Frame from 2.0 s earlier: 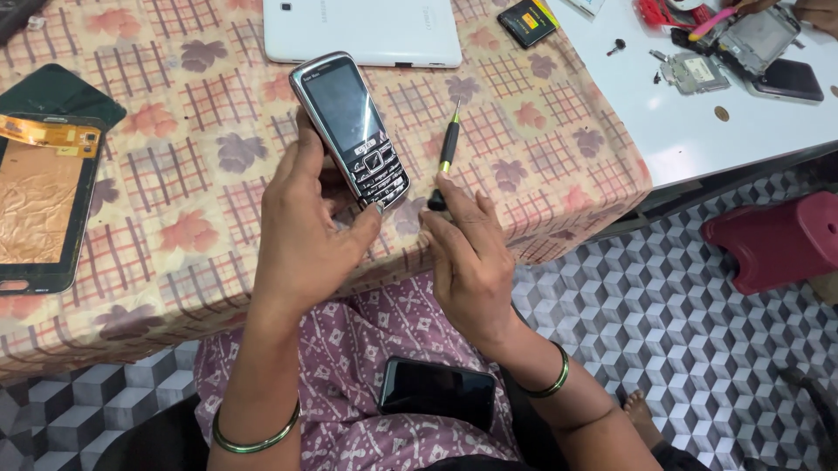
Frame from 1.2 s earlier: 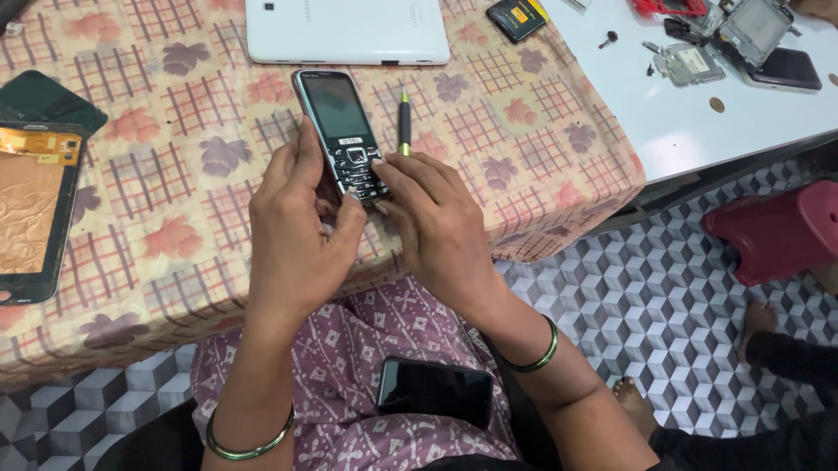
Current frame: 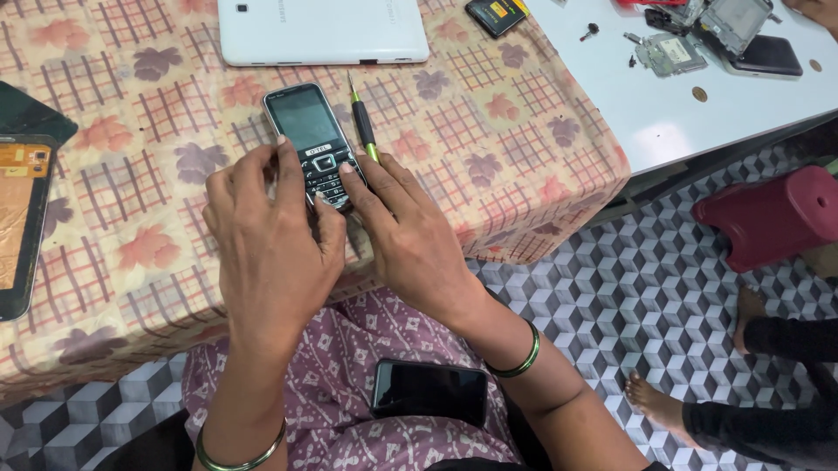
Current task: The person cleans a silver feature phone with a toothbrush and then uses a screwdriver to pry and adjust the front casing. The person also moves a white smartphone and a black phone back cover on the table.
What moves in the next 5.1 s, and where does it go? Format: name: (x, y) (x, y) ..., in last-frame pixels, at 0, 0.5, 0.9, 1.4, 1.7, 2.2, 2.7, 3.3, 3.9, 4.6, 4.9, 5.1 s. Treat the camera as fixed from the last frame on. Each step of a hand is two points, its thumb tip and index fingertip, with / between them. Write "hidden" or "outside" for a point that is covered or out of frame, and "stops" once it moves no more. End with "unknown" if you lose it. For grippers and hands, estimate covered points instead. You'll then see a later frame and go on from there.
silver feature phone: (313, 147) (310, 148) (313, 150) (315, 149) (315, 151) (316, 158) (307, 159) (306, 164) (299, 158) stops
large white smartphone: (323, 24) (323, 24) (323, 24) (323, 24) (323, 24) (323, 24) (323, 24) (323, 24) (323, 24) (310, 18) (308, 6) outside
left hand: (322, 202)/(284, 147) (319, 202)/(299, 139) (319, 201)/(305, 144) (320, 200)/(308, 149) (320, 201)/(308, 154) (349, 209)/(304, 155) (358, 234)/(316, 150) (354, 231)/(316, 164) (341, 218)/(303, 157) stops
right hand: (367, 217)/(347, 164) (358, 214)/(344, 169) (358, 215)/(344, 167) (358, 215)/(345, 169) (367, 215)/(347, 169) (437, 157)/(414, 135) (384, 171)/(347, 151) (382, 142)/(346, 125) (381, 62)/(370, 35) (351, 65)/(340, 8) (352, 42)/outside outside

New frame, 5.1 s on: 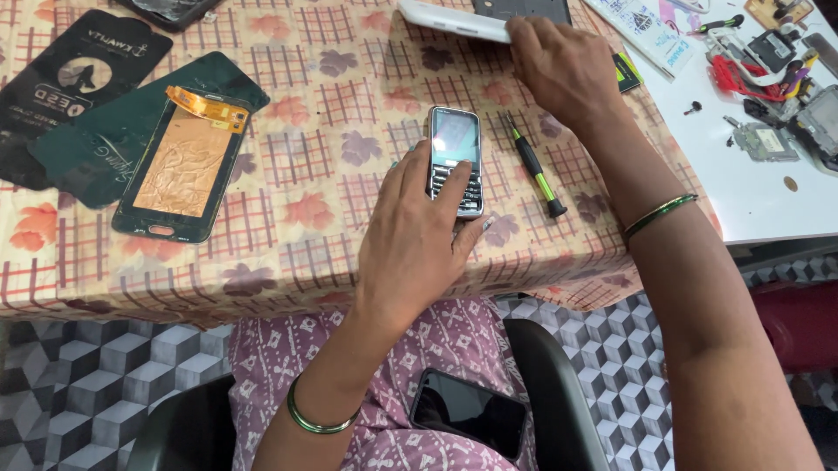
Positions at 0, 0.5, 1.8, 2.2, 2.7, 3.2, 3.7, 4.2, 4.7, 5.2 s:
silver feature phone: (456, 160) (458, 160) (457, 160) (464, 165) (469, 171) (468, 170) (465, 164) (467, 164) (411, 129) (404, 130)
black and green screwdriver: (532, 162) (532, 162) (532, 162) (531, 173) (568, 166) (597, 12) (578, 9) (574, 23) (587, 46) (648, 154)
large white smartphone: (471, 24) (589, 15) (467, 55) stops
black phone back cover: (524, 8) (524, 8) (524, 8) (524, 8) (524, 8) (524, 8) (518, 1) (526, 1) (554, 3) (567, 85)
left hand: (482, 222)/(459, 161) (485, 222)/(460, 162) (483, 219)/(441, 154) (463, 214)/(437, 154) (433, 212)/(439, 158) (442, 211)/(438, 151) (439, 208)/(436, 149) (436, 209)/(432, 151) (401, 184)/(375, 129) (388, 182)/(366, 129)
right hand: (513, 39)/(521, 25) outside (523, 90)/(543, 87) (538, 198)/(541, 169) (584, 184)/(584, 168) (565, 36)/(601, 45) (565, 30)/(572, 11) (568, 30)/(575, 22) (587, 48)/(590, 38) (620, 110)/(650, 137)

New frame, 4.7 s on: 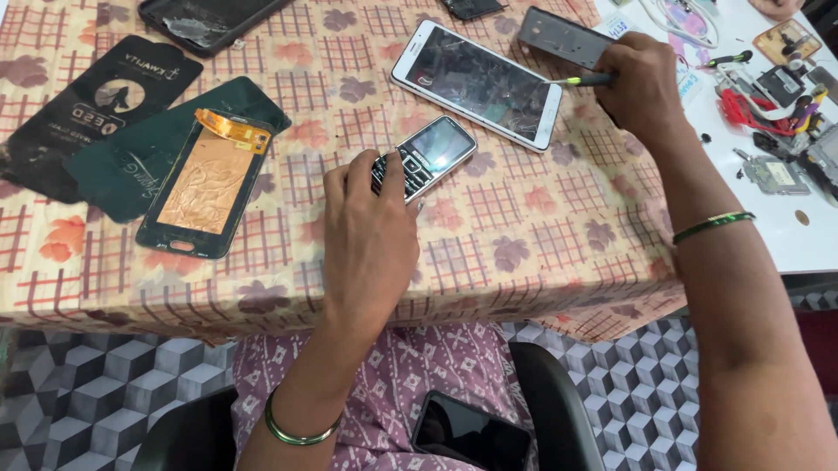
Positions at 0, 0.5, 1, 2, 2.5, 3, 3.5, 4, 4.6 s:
black and green screwdriver: (598, 80) (658, 191) (588, 287) (589, 188) (585, 183) (581, 178) (576, 172) (576, 172) hidden
black phone back cover: (567, 39) (578, 122) (511, 212) (503, 204) stops
left hand: (411, 211)/(388, 157) (398, 209)/(379, 158) (446, 217)/(411, 153) (459, 253)/(459, 226) (458, 246)/(455, 226) stops
right hand: (599, 80)/(602, 72) (630, 145)/(661, 173) (560, 242)/(600, 254) (590, 191)/(597, 184) (539, 202)/(534, 193) (531, 206)/(527, 200) (555, 228)/(546, 211) (530, 216)/(523, 211) (538, 198)/(520, 202)

